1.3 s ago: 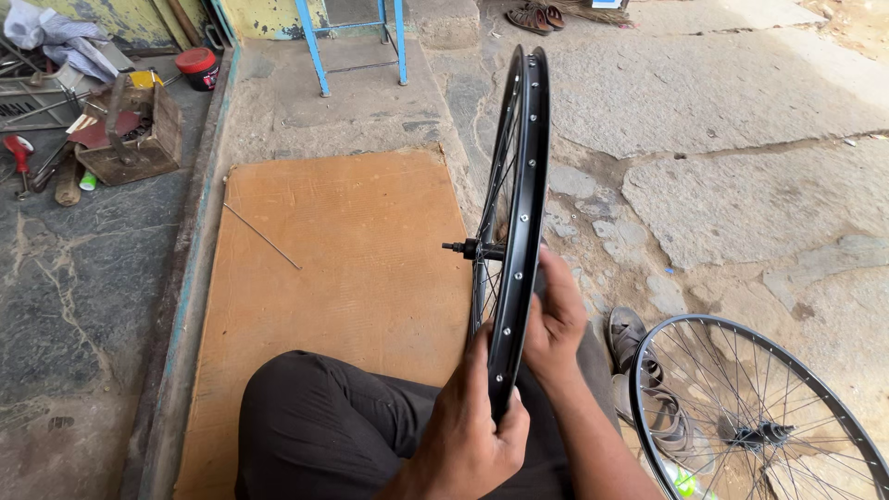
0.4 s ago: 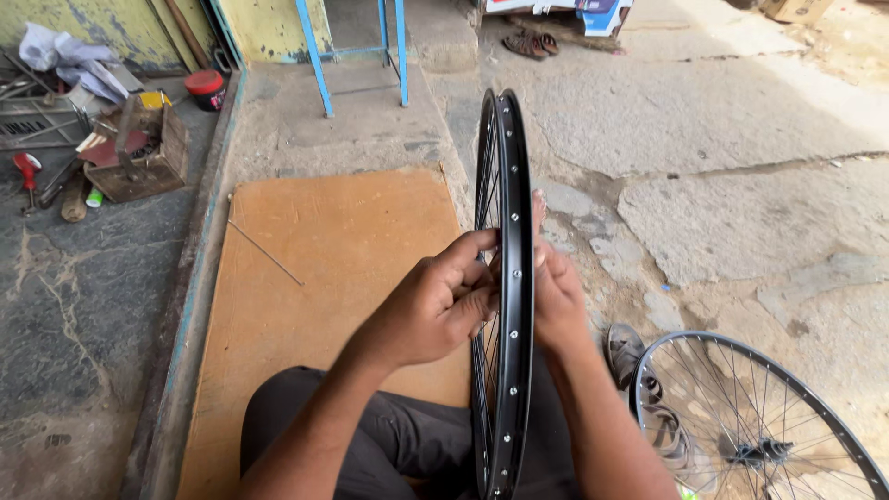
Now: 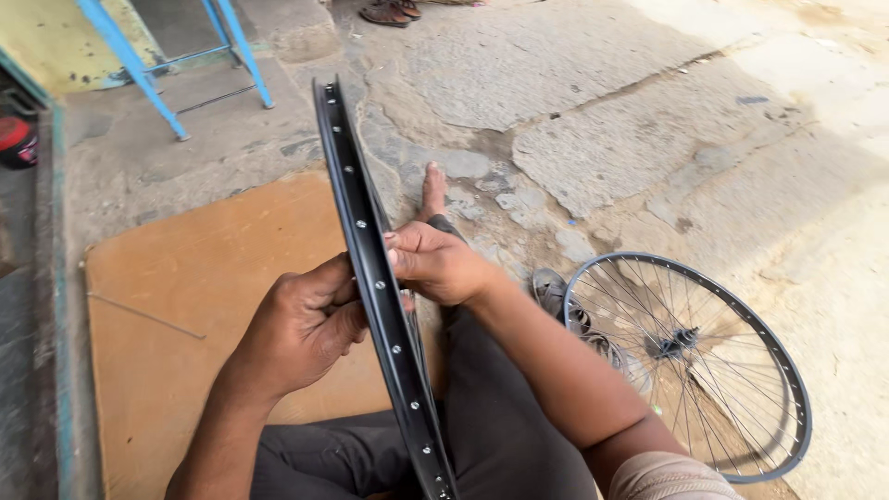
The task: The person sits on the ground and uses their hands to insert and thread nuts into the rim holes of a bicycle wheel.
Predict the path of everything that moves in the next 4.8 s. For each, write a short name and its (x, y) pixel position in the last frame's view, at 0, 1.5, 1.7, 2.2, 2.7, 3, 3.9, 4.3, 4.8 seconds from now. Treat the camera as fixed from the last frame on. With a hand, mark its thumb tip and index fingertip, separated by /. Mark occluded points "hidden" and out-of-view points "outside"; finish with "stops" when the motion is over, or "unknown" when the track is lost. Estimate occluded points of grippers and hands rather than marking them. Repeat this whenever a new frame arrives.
black spoked bicycle wheel: (382, 285) (389, 290) (376, 299) (383, 292) (375, 281) (381, 283) (366, 304) (329, 317) (313, 275)
small silver spoke wrench: hidden hidden hidden hidden hidden (388, 285) hidden hidden (304, 287)
left hand: (379, 302)/(390, 250) (428, 356)/(407, 343) (440, 343)/(388, 359) (406, 411)/(393, 372) (464, 434)/(418, 389) (443, 399)/(407, 345) (358, 347)/(339, 284) (291, 337)/(313, 286) (257, 252)/(251, 232)
right hand: (388, 262)/(367, 282) (452, 312)/(422, 300) (448, 314)/(411, 299) (449, 312)/(410, 312) (388, 292)/(373, 299) (418, 280)/(406, 272) (386, 302)/(373, 284) (365, 335)/(366, 319) (308, 302)/(305, 271)

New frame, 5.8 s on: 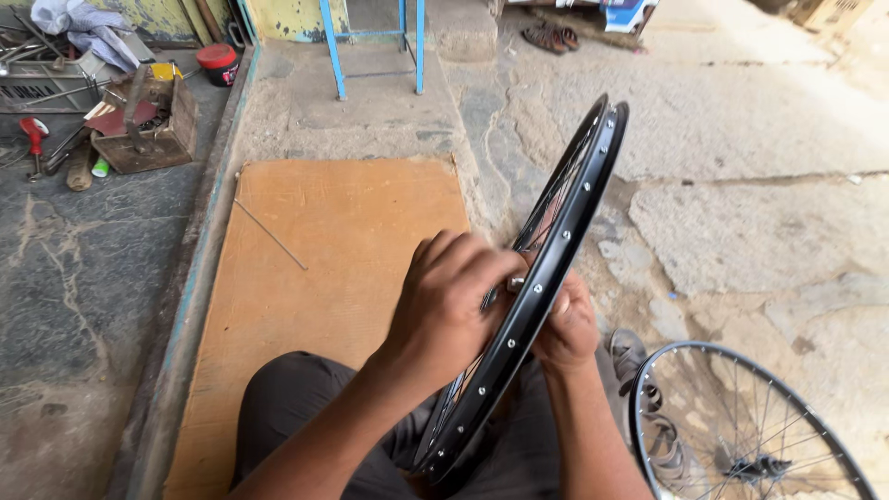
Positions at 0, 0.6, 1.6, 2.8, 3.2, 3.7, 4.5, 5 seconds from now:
black spoked bicycle wheel: (528, 289) (530, 284) (515, 281) (510, 263) (526, 270) (529, 273) (496, 282) (495, 279)
small silver spoke wrench: (515, 282) hidden hidden hidden (539, 291) hidden hidden (488, 302)
left hand: (513, 290)/(509, 261) (501, 396)/(473, 312) (511, 327)/(508, 240) (491, 394)/(456, 326) (505, 360)/(492, 280) (517, 370)/(489, 279) (499, 329)/(492, 306) (506, 308)/(492, 268)
right hand: (573, 298)/(528, 283) (516, 295)/(534, 263) (540, 264)/(524, 276) (513, 278)/(517, 254) (535, 297)/(565, 264) (567, 272)/(518, 259) (549, 272)/(488, 278) (529, 316)/(499, 308)

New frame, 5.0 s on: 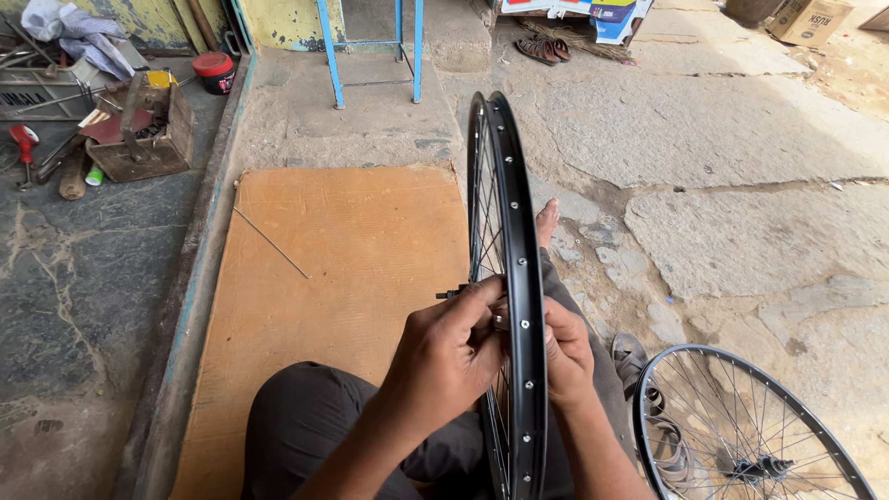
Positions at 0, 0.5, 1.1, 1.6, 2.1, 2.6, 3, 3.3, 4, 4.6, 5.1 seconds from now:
black spoked bicycle wheel: (507, 296) (520, 300) (531, 299) (533, 297) (509, 280) (517, 297) (519, 289) (528, 298) (541, 307) stops
small silver spoke wrench: (500, 319) (517, 337) hidden hidden hidden hidden hidden hidden hidden hidden (528, 301)
left hand: (521, 327)/(506, 287) (531, 351)/(527, 330) (552, 351)/(537, 342) (528, 426)/(525, 371) (519, 437)/(486, 359) (507, 419)/(490, 331) (519, 414)/(499, 332) (525, 347)/(538, 279) (533, 362)/(520, 306) (517, 453)/(495, 389) (523, 424)/(507, 345)
right hand: (541, 332)/(509, 324) (547, 319)/(519, 321) (592, 351)/(544, 332) (557, 330)/(532, 343) (514, 297)/(506, 286) (541, 315)/(519, 290) (555, 288)/(519, 299) (555, 297)/(542, 314) (589, 340)/(552, 323) (538, 322)/(545, 289) (562, 325)/(533, 292)

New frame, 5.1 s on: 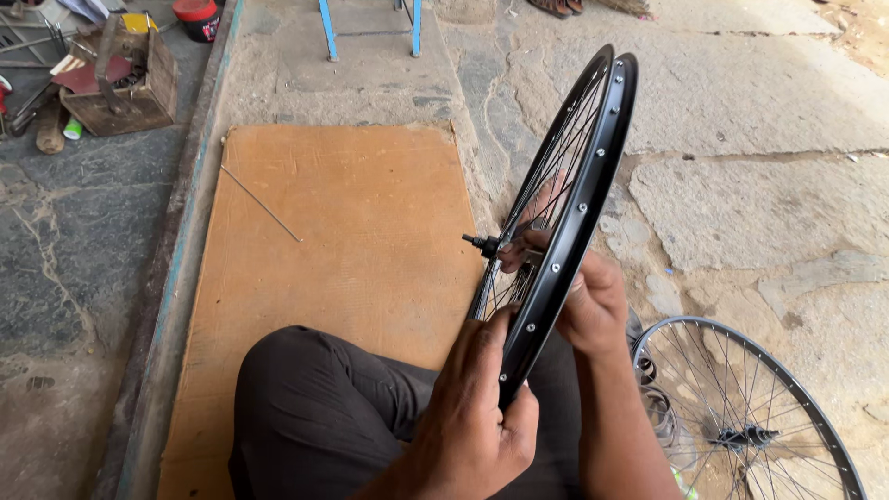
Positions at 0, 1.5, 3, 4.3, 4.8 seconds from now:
left hand: (519, 383)/(506, 303) (500, 409)/(468, 332) (554, 318)/(550, 287) (516, 411)/(495, 342) (555, 383)/(526, 293)
right hand: (565, 283)/(535, 250) (546, 280)/(529, 241) (591, 279)/(572, 273) (528, 287)/(547, 244) (570, 282)/(544, 254)

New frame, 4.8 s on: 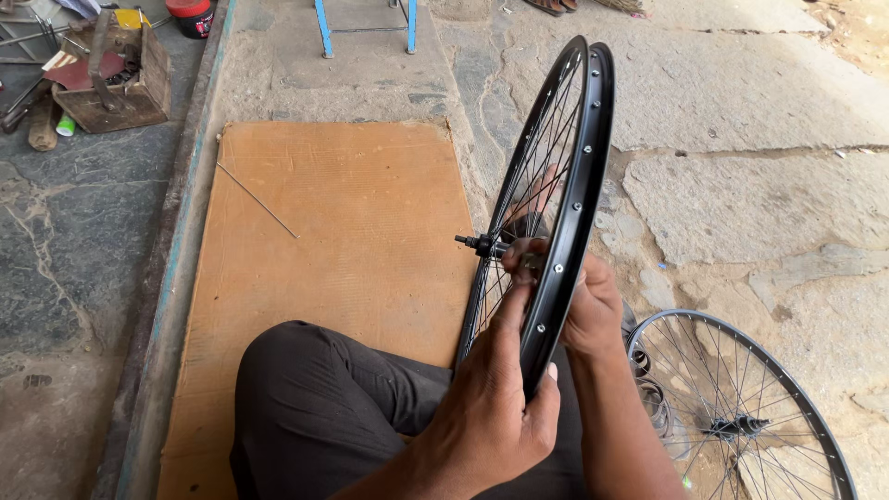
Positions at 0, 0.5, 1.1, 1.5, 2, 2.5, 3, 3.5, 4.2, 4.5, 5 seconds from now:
black spoked bicycle wheel: (533, 256) (531, 255) (533, 246) (527, 250) (519, 251) (497, 261) (499, 259) (518, 252) (527, 258) (516, 251) (519, 249)
small silver spoke wrench: (531, 261) (527, 267) (522, 274) (519, 278) (506, 287) (492, 295) (479, 304) (495, 314) (519, 330) hidden hidden
left hand: (549, 373)/(519, 286) (522, 311)/(528, 252) (513, 286)/(541, 230) (524, 288)/(528, 285) (561, 297)/(511, 295) (497, 338)/(515, 295) (517, 328)/(497, 308) (533, 310)/(536, 285) (537, 342)/(561, 280) (540, 322)/(530, 301) (515, 393)/(496, 335)
right hand: (562, 276)/(537, 249) (540, 283)/(532, 262) (561, 246)/(513, 232) (558, 246)/(525, 257) (587, 286)/(531, 266) (529, 294)/(492, 292) (546, 271)/(518, 268) (550, 298)/(533, 278) (548, 296)/(520, 281) (543, 289)/(512, 288) (561, 288)/(508, 300)

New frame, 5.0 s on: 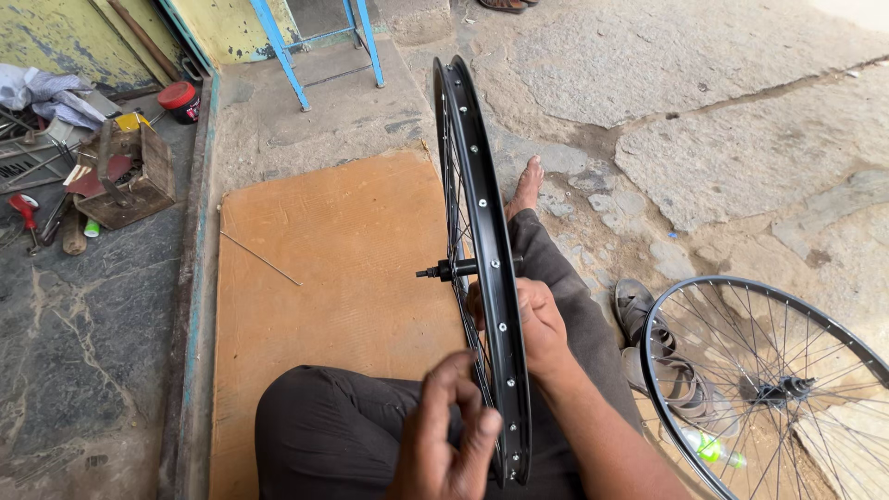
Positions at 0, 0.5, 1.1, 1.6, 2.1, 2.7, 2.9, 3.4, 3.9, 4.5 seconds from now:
black spoked bicycle wheel: (481, 268) (474, 268) (479, 261) (485, 239) (465, 237) (467, 249) (460, 241) (498, 253) (490, 276) (490, 281)
small silver spoke wrench: hidden hidden hidden (466, 266) (433, 250) (473, 295) (452, 291) hidden hidden hidden
left hand: (498, 413)/(473, 357) (536, 443)/(498, 379) (534, 446)/(506, 383) (550, 381)/(532, 337) (503, 329)/(485, 300) (475, 300)/(463, 283) (463, 291)/(452, 278) (521, 343)/(517, 300) (496, 428)/(498, 365) (509, 438)/(466, 358)
right hand: (526, 300)/(484, 319) (480, 309)/(471, 295) (473, 341)/(468, 313) (430, 297)/(423, 288) (427, 283)/(419, 266) (487, 300)/(487, 282) (474, 311)/(459, 299) (473, 344)/(470, 284) (505, 343)/(492, 300) (546, 327)/(506, 330)

